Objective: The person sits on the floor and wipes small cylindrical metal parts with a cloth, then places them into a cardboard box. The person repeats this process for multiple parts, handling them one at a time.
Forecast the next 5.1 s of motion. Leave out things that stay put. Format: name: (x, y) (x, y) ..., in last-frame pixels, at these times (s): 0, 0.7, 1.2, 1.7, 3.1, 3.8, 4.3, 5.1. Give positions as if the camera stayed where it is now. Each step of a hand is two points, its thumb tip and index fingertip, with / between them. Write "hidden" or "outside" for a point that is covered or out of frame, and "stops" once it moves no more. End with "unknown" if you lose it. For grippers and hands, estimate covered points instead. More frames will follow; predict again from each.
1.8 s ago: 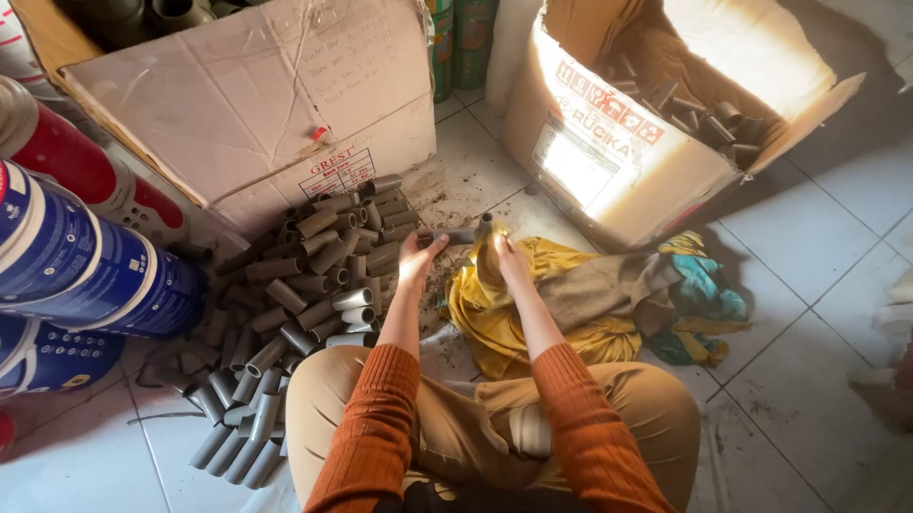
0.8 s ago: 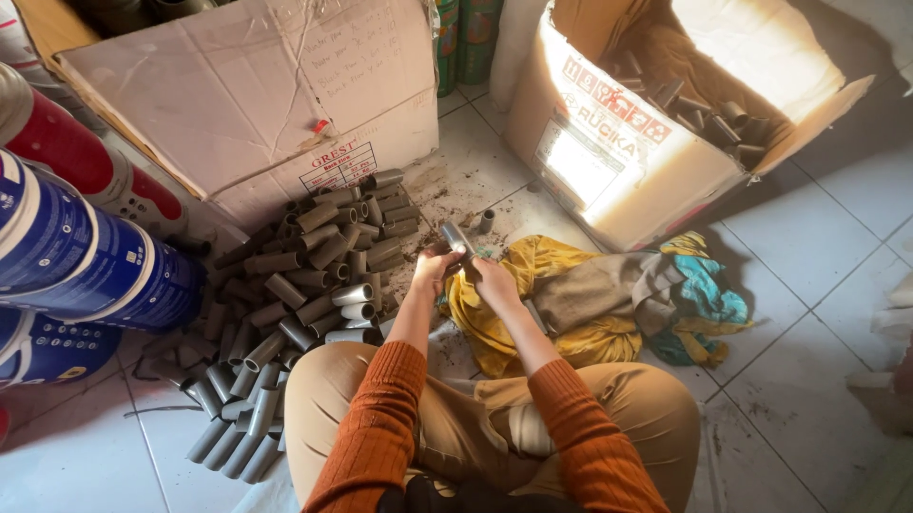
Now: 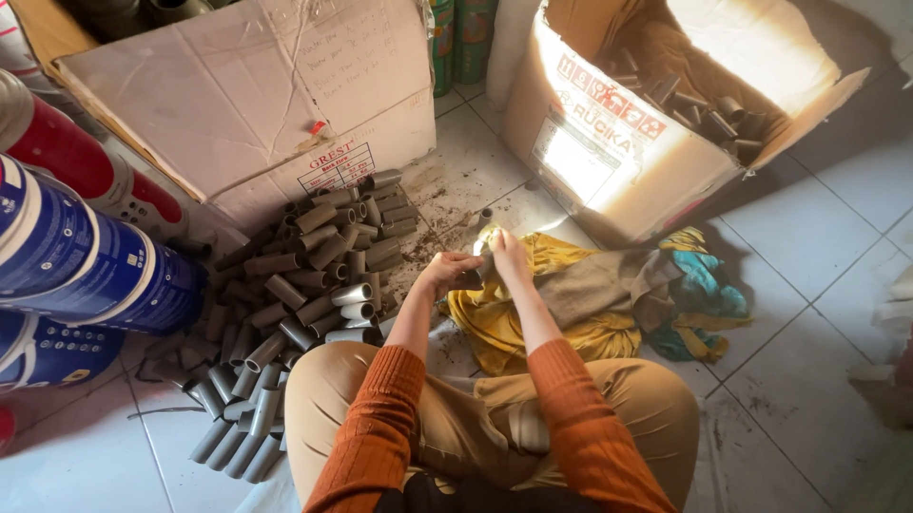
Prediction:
short gray pipe fitting: (469, 271) (450, 244) (456, 242) (410, 248) (450, 252) (446, 234) (456, 228) (465, 251)
left hand: (488, 261)/(482, 261) (460, 239)/(448, 231) (460, 238)/(450, 217) (422, 240)/(390, 247) (461, 245)/(447, 242) (435, 224)/(430, 226) (462, 235)/(437, 210) (483, 254)/(479, 250)
right hand: (489, 234)/(491, 233) (478, 249)/(485, 241) (473, 276)/(474, 277) (489, 250)/(492, 252) (473, 244)/(474, 244) (466, 258)/(462, 251) (461, 257)/(469, 251) (485, 223)/(485, 229)

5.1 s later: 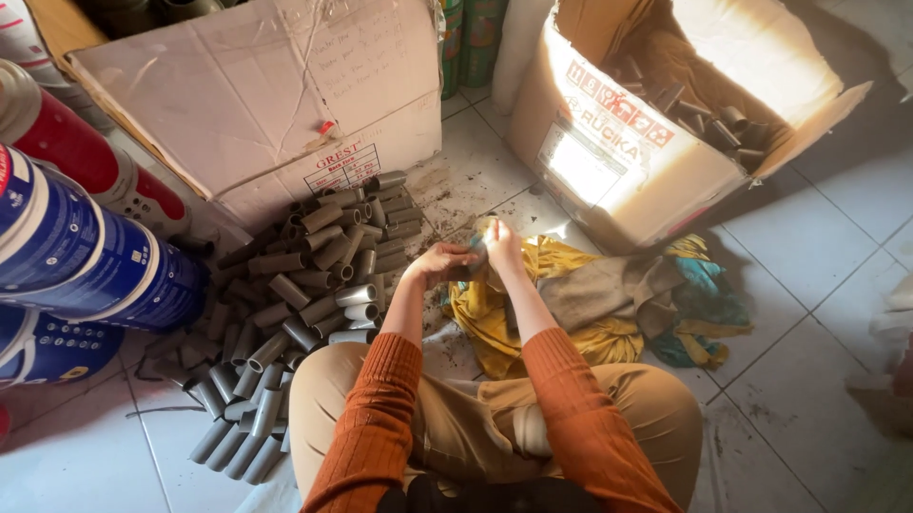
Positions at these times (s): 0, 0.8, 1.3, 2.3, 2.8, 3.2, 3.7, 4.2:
short gray pipe fitting: (466, 254) (467, 241) (446, 237) (395, 203) (463, 233) (493, 270) (500, 284) (514, 278)
yellow and teal cloth: (553, 305) (557, 306) (554, 307) (569, 300) (649, 291) stops
gray-beige rag: (605, 291) (605, 291) (605, 291) (605, 291) (623, 298) (618, 295) (632, 272) (591, 289)
left hand: (484, 257)/(481, 253) (464, 238)/(455, 223) (451, 230)/(441, 218) (417, 207)/(386, 182) (481, 246)/(463, 223) (512, 282)/(498, 255) (510, 278)/(500, 266) (513, 277)/(511, 265)
right hand: (486, 227)/(485, 233) (500, 240)/(508, 234) (475, 278)/(468, 268) (438, 295)/(452, 282) (574, 282)/(571, 288) (561, 288)/(557, 291) (649, 252)/(652, 248) (563, 279)/(566, 258)

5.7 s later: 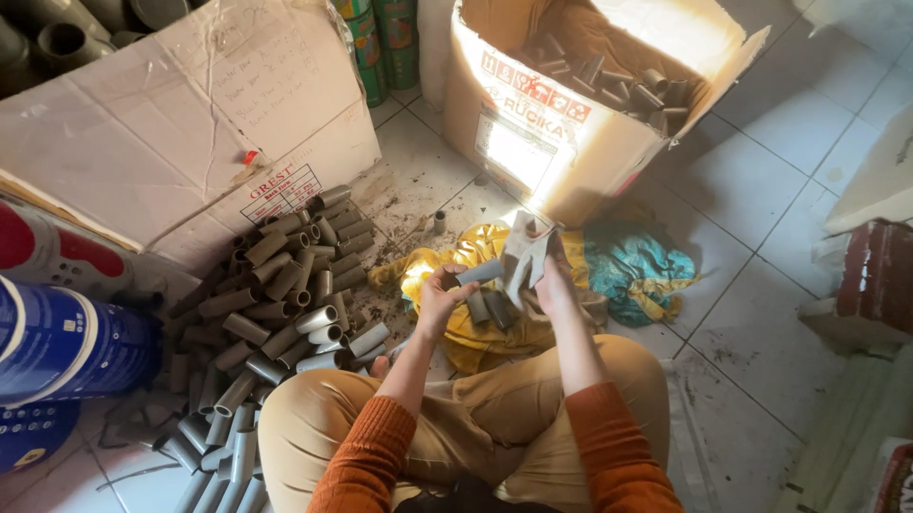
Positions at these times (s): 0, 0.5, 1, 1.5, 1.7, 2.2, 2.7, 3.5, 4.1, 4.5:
short gray pipe fitting: (479, 274) (468, 280) (480, 281) (483, 291) (491, 285) (516, 266) (552, 252) (488, 282) hidden hidden
gray-beige rag: (526, 255) (530, 286) (527, 286) (516, 256) (500, 282) (507, 254) (517, 259) (491, 298) (466, 306) (490, 284)
left hand: (481, 285)/(466, 267) (482, 278)/(476, 274) (490, 284)/(469, 266) (484, 282)/(468, 270) (477, 282)/(469, 273) (482, 285)/(484, 276) (452, 262)/(449, 264) (500, 304)/(498, 292) (471, 266)/(470, 276) (492, 295)/(488, 270)
right hand: (542, 238)/(536, 228) (481, 275)/(481, 269) (497, 265)/(497, 263) (498, 259)/(515, 230) (467, 294)/(468, 252) (513, 242)/(527, 216) (580, 229)/(578, 224) (505, 250)/(500, 253) (467, 280)/(469, 269) (498, 263)/(494, 266)

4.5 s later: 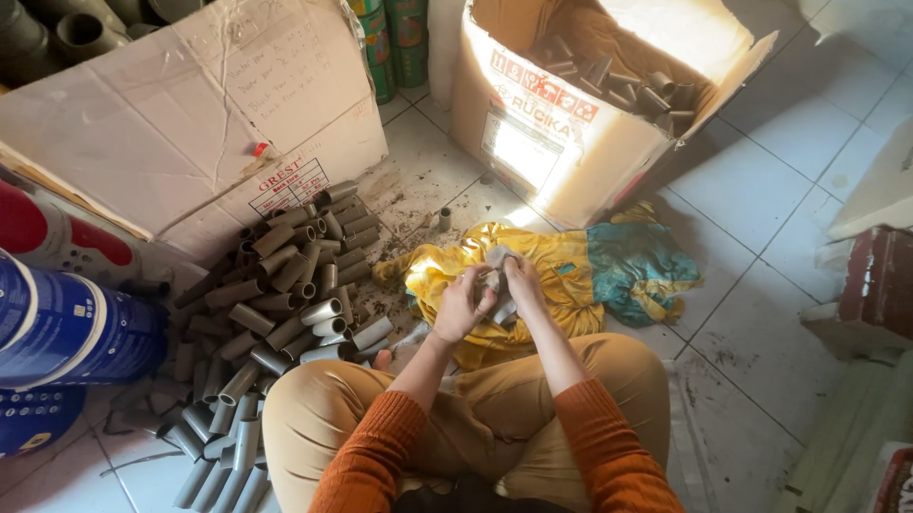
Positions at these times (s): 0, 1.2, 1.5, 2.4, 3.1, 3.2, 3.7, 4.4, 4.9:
short gray pipe fitting: hidden (461, 275) (455, 266) (445, 273) (475, 269) (470, 266) (462, 271) (635, 87) hidden
gray-beige rag: (494, 279) (472, 304) (478, 286) (457, 290) (466, 288) (469, 290) (463, 305) (495, 298) (503, 293)
left hand: (496, 291)/(492, 266) (445, 264)/(455, 273) (441, 248)/(455, 258) (434, 251)/(440, 265) (457, 261)/(454, 252) (448, 255)/(457, 256) (436, 261)/(436, 259) (470, 272)/(470, 274) (486, 288)/(478, 274)
right hand: (502, 259)/(498, 263) (464, 288)/(468, 265) (489, 258)/(491, 250) (464, 285)/(472, 277) (479, 291)/(480, 272) (482, 285)/(483, 266) (466, 286)/(481, 249) (522, 237)/(540, 197) (521, 258)/(525, 254)

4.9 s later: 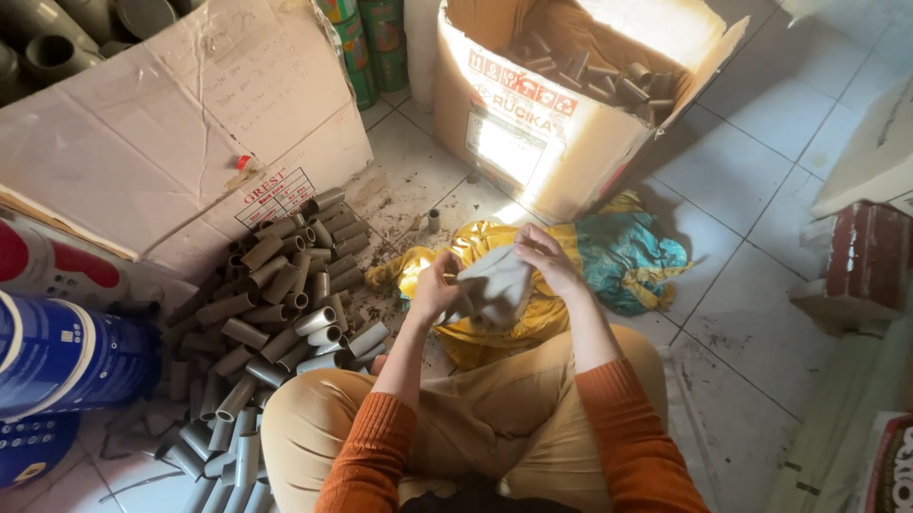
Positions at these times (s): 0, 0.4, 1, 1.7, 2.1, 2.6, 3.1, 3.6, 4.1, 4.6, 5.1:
gray-beige rag: (492, 288) (567, 238) (549, 250) (519, 281) (497, 282) (491, 274) (501, 281) (495, 280) (495, 297) (504, 277) (463, 288)
short gray pipe fitting: hidden (473, 297) (481, 275) (496, 268) (482, 270) (485, 269) (488, 268) (481, 268) (490, 265) (484, 262) (441, 258)
left hand: (475, 284)/(466, 270) (462, 291)/(461, 276) (485, 301)/(464, 246) (507, 304)/(488, 246) (501, 298)/(478, 247) (501, 297)/(473, 248) (502, 301)/(480, 249) (495, 301)/(473, 252) (504, 301)/(481, 251) (488, 290)/(476, 241) (417, 243)/(428, 240)
right hand: (508, 252)/(512, 248) (640, 202)/(618, 190) (576, 234)/(565, 225) (519, 241)/(512, 242) (485, 259)/(488, 251) (476, 259)/(478, 257) (495, 250)/(490, 241) (479, 249)/(477, 245) (492, 259)/(494, 252) (496, 257)/(495, 233) (460, 309)/(469, 304)

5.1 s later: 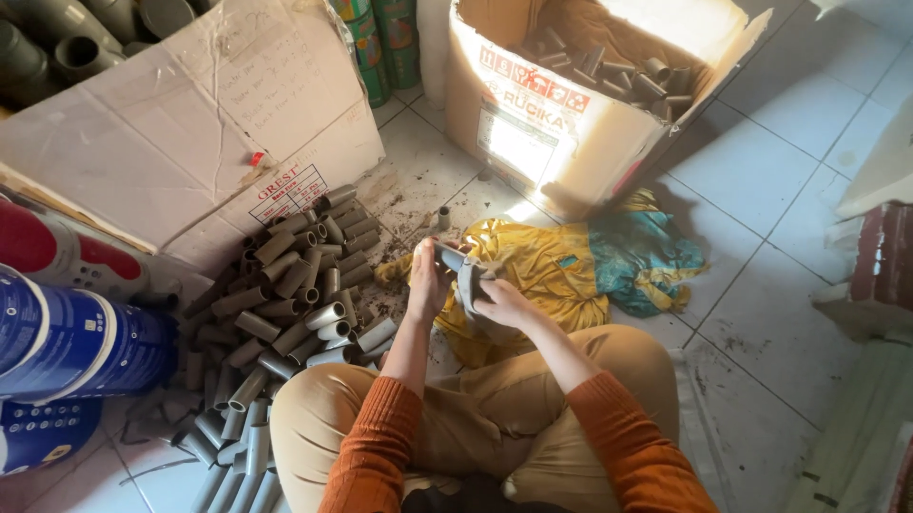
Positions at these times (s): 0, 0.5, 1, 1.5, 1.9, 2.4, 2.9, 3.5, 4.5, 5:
gray-beige rag: (472, 288) (486, 298) (478, 302) (484, 294) (481, 302) (488, 267) (497, 272) (519, 299) (523, 267) (534, 250)
short gray pipe fitting: (451, 258) (457, 244) (438, 249) (448, 255) (447, 262) (435, 257) (479, 257) (483, 258) hidden hidden
left hand: (427, 243)/(438, 240) (468, 251)/(461, 232) (458, 254)/(431, 253) (453, 248)/(439, 231) (450, 254)/(448, 252) (425, 250)/(419, 264) (490, 263)/(468, 251) (475, 260)/(463, 244) (492, 313)/(488, 303) (510, 315)/(487, 267)
right hand: (469, 309)/(478, 304) (468, 289)/(458, 268) (478, 295)/(476, 298) (478, 299)/(471, 287) (472, 295)/(476, 293) (493, 270)/(494, 263) (502, 246)/(504, 233) (500, 260)/(503, 238) (517, 303)/(518, 297) (574, 225)/(572, 217)

